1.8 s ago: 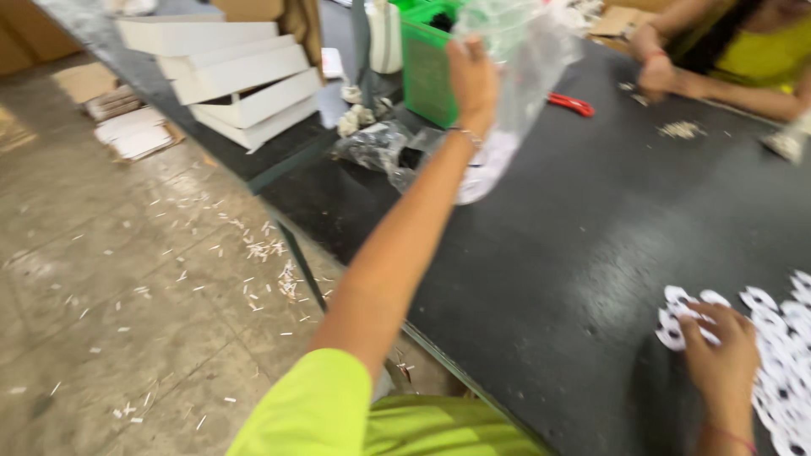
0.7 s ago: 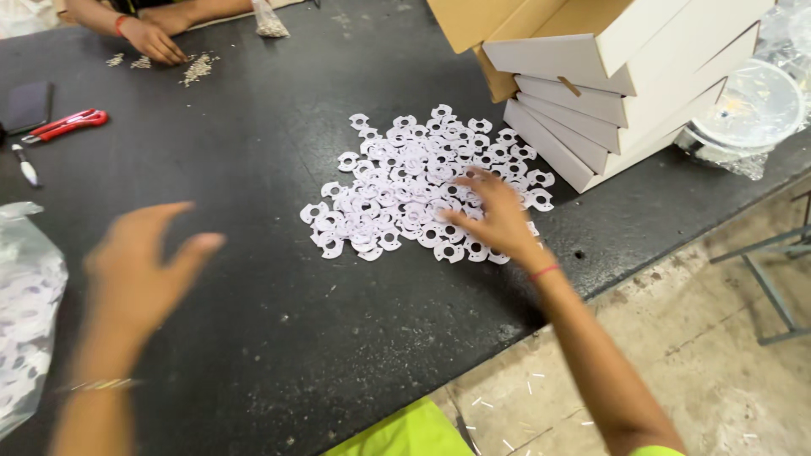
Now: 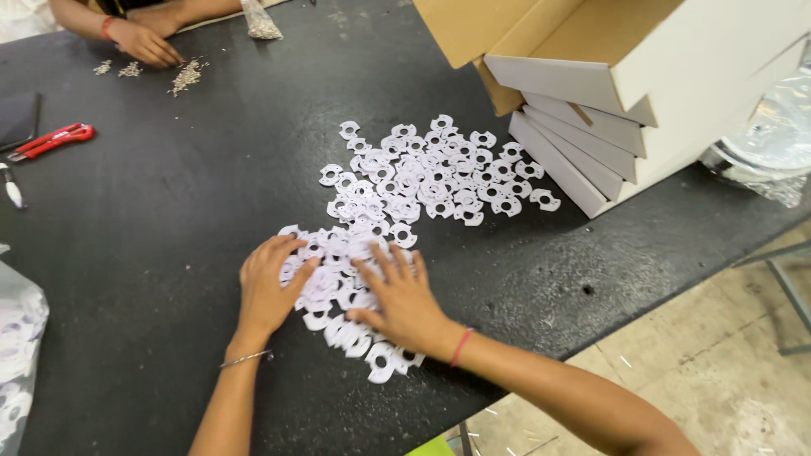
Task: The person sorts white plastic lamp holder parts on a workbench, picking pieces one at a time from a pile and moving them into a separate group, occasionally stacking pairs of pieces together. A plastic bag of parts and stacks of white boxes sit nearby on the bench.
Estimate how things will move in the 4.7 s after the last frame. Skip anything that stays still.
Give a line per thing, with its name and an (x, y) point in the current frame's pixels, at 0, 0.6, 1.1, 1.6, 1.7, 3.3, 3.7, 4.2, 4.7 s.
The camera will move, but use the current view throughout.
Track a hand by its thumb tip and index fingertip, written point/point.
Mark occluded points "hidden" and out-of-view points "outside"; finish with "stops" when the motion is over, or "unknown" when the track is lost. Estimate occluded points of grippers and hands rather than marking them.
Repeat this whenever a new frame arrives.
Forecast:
large pile of white plastic parts: (387, 228) (363, 244) (293, 305) (312, 311) (308, 311) (236, 313) (234, 327) (200, 328) (200, 328)
left hand: (313, 263)/(301, 246) (267, 250)/(256, 235) (189, 252)/(175, 242) (163, 255)/(154, 248) (163, 255)/(154, 248) (124, 289)/(120, 278) (129, 283)/(124, 277) (100, 305)/(93, 297) (112, 302)/(104, 293)
right hand: (349, 319)/(355, 261) (394, 156)/(403, 128) (282, 259)/(274, 223) (283, 174)/(281, 147) (266, 198)/(257, 173) (289, 286)/(298, 225) (334, 412)/(337, 322) (348, 287)/(372, 232) (367, 249)/(377, 207)

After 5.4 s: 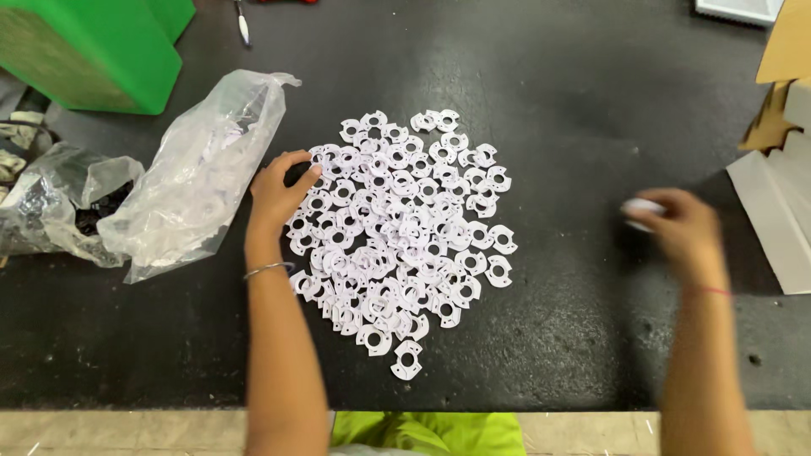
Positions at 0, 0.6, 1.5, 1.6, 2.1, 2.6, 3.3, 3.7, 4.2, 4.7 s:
large pile of white plastic parts: (395, 234) (388, 233) (363, 240) stops
small bunch of white plastic parts: hidden hidden hidden (427, 144) (499, 174) (534, 158) (499, 153) (510, 154) (564, 150) (631, 190)
left hand: (320, 172)/(308, 158) (311, 172)/(299, 158) (287, 170)/(276, 157) (287, 171)/(276, 158) (287, 176)/(276, 162) (284, 176)/(274, 164) (282, 174)/(273, 160) stops
right hand: (634, 213)/(640, 203) (458, 188)/(482, 151) (423, 138)/(418, 118) (419, 161)/(411, 136) (547, 150)/(541, 138) (528, 163)/(525, 141) (510, 151)/(504, 138) (489, 178)/(495, 148) (541, 156)/(543, 131) (452, 208)/(447, 186)

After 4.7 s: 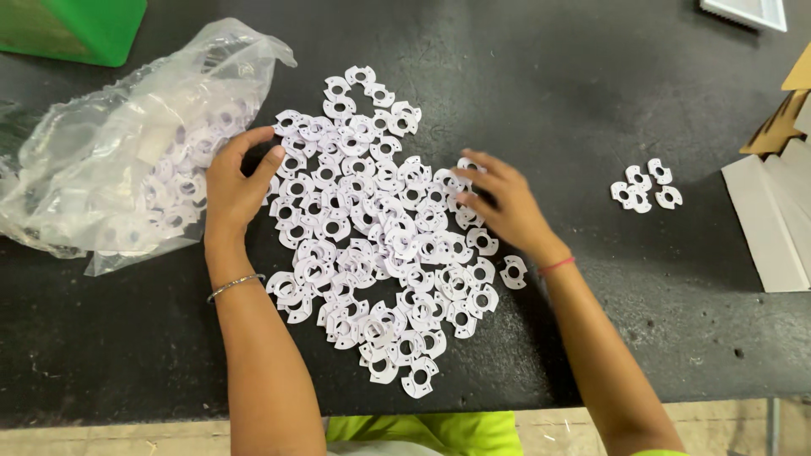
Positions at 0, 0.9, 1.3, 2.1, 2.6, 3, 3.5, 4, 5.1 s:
small bunch of white plastic parts: (465, 187) (484, 173) (487, 182) (604, 172) (612, 180) stops
small bunch of white plastic parts: hidden (491, 258) (491, 258) (491, 258) (483, 249) (533, 222) (533, 222) (551, 183) (600, 197)
pair of white plastic parts: (474, 310) (474, 310) (474, 310) (474, 310) (474, 310) (474, 310) (503, 277) hidden hidden
right hand: (468, 199)/(463, 176) (488, 162)/(489, 144) (473, 192)/(484, 153) (574, 185)/(583, 156) (491, 265)/(486, 230) (493, 293)/(500, 270) (511, 293)/(519, 273) (519, 200)/(522, 167) (536, 218)/(531, 201)

